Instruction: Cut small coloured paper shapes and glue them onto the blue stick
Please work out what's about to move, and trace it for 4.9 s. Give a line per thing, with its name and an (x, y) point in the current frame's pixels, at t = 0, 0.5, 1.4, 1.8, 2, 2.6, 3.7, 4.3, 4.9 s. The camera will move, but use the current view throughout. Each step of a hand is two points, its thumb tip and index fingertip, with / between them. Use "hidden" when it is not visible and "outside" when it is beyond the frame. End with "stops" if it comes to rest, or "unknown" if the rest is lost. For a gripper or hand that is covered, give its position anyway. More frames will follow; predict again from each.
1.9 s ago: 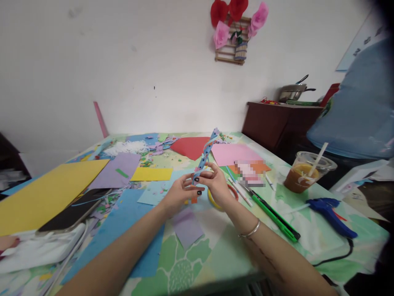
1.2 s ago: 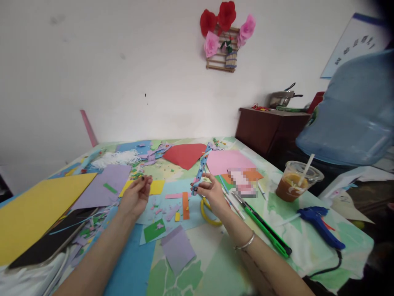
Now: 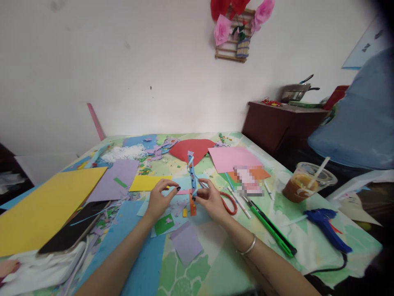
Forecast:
blue stick decorated with paper shapes: (193, 175) (188, 178) (189, 179) (189, 179) (189, 178) (190, 177) (186, 181) (187, 181) (193, 178)
left hand: (179, 188)/(178, 188) (187, 194)/(188, 194) (188, 195)/(186, 194) (188, 194)/(185, 194) (186, 193)/(185, 188) (189, 194)/(187, 187) (186, 193)/(184, 194) (186, 193)/(184, 192) (185, 194)/(184, 185)
right hand: (194, 198)/(198, 182) (190, 203)/(194, 185) (190, 204)/(193, 180) (191, 202)/(192, 181) (191, 200)/(192, 180) (190, 201)/(192, 180) (188, 205)/(193, 181) (187, 205)/(193, 182) (191, 199)/(196, 181)

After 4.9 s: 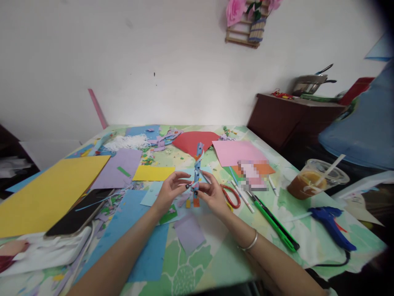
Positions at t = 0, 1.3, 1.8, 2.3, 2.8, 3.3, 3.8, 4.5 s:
blue stick decorated with paper shapes: (198, 170) (198, 171) (159, 159) (183, 159) (179, 159) (163, 161) (165, 164) (162, 165)
left hand: (189, 186)/(189, 177) (195, 196)/(192, 183) (161, 169)/(159, 164) (185, 184)/(178, 170) (183, 184)/(175, 170) (162, 172)/(159, 168) (166, 175)/(161, 167) (191, 196)/(191, 190)
right hand: (195, 191)/(200, 173) (195, 190)/(198, 177) (208, 178)/(211, 179) (198, 188)/(195, 173) (204, 186)/(205, 191) (204, 187)/(202, 187) (204, 180)/(203, 176) (190, 189)/(189, 179)

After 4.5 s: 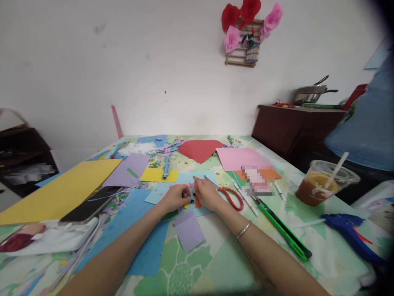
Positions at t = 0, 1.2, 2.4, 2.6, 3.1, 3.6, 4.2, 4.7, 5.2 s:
orange paper strip: (198, 198) (204, 176) (172, 175) (178, 177) (182, 178) (185, 181) (187, 188) (194, 180) (194, 179)
pink paper strip: (190, 186) (189, 188) (189, 173) (190, 174) (192, 177) hidden hidden hidden hidden
left hand: (193, 196)/(193, 191) (181, 175)/(184, 177) (184, 176)/(182, 176) (187, 178)/(186, 178) (189, 179)/(188, 180) (191, 182)/(190, 182) (196, 189)/(194, 190) (197, 188)/(195, 188) (195, 185)/(194, 185)
right hand: (193, 190)/(192, 181) (216, 171)/(217, 170) (194, 178)/(194, 178) (194, 181)/(194, 181) (198, 183)/(198, 191) (193, 186)/(190, 189) (199, 181)/(198, 178) (210, 172)/(209, 170) (211, 172)/(212, 167)

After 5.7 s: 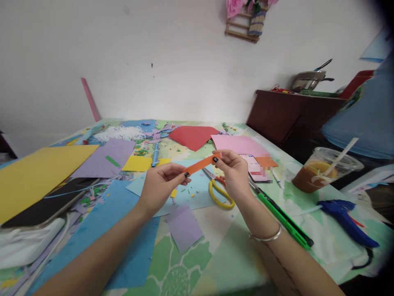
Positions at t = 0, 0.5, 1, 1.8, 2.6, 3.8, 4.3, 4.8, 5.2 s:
left hand: (189, 173)/(187, 171) (188, 172)/(187, 173) (188, 172)/(187, 173) (185, 168)/(181, 168) (185, 168)/(185, 172) (185, 169)/(184, 174) (185, 169)/(184, 175) (181, 165)/(182, 170) (176, 160)/(176, 160)
right hand: (214, 159)/(214, 153) (213, 159)/(214, 153) (213, 157)/(213, 154) (214, 156)/(210, 157) (189, 184)/(187, 167) (186, 181)/(186, 184) stops

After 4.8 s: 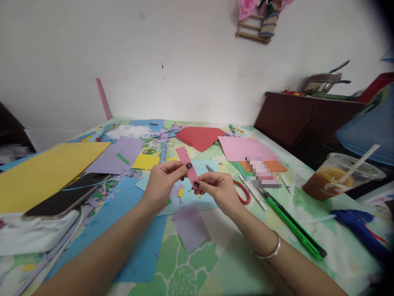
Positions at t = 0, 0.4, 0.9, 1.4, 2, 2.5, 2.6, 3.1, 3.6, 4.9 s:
orange paper strip: hidden hidden hidden hidden hidden (184, 159) (185, 160) (188, 165) (175, 156) (166, 154)
scissors with yellow and red handles: (236, 187) (236, 187) (236, 187) (236, 187) (236, 187) (236, 187) (236, 187) (236, 187) (223, 184) (213, 172)
left hand: (191, 165)/(190, 170) (185, 160)/(185, 160) (185, 161)/(185, 161) (185, 160)/(185, 160) (184, 159)/(186, 161) (192, 175)/(200, 163) (192, 174)/(198, 164) (191, 167)/(193, 167) (179, 157)/(178, 155) (181, 159)/(176, 155)
right hand: (193, 182)/(195, 184) (193, 184)/(194, 185) (193, 183)/(193, 186) (194, 183)/(193, 186) (194, 184)/(194, 186) (199, 185)/(197, 186) (199, 187)/(197, 188) (204, 177)/(203, 186) (230, 196)/(230, 184) (203, 185)/(208, 169)

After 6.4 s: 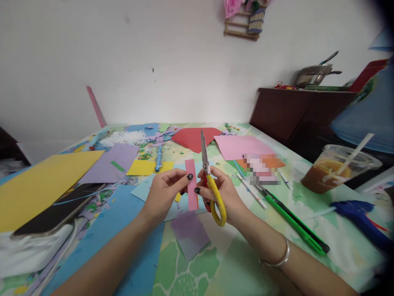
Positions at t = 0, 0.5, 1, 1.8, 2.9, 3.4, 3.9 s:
pink paper strip: (192, 185) (192, 184) (192, 183) (190, 180) (190, 180) (193, 177) (165, 157)
scissors with yellow and red handles: (209, 174) (209, 174) (207, 175) (202, 178) (202, 178) (206, 174) (194, 192)
left hand: (192, 176)/(193, 179) (192, 176)/(193, 179) (192, 175)/(193, 178) (190, 174)/(191, 179) (189, 176)/(193, 172) (196, 183)/(194, 167) (170, 162)/(161, 146)
right hand: (196, 191)/(201, 179) (197, 190)/(202, 178) (196, 189)/(201, 178) (193, 195)/(198, 182) (193, 194)/(198, 182) (196, 189)/(201, 177) (185, 206)/(195, 197)

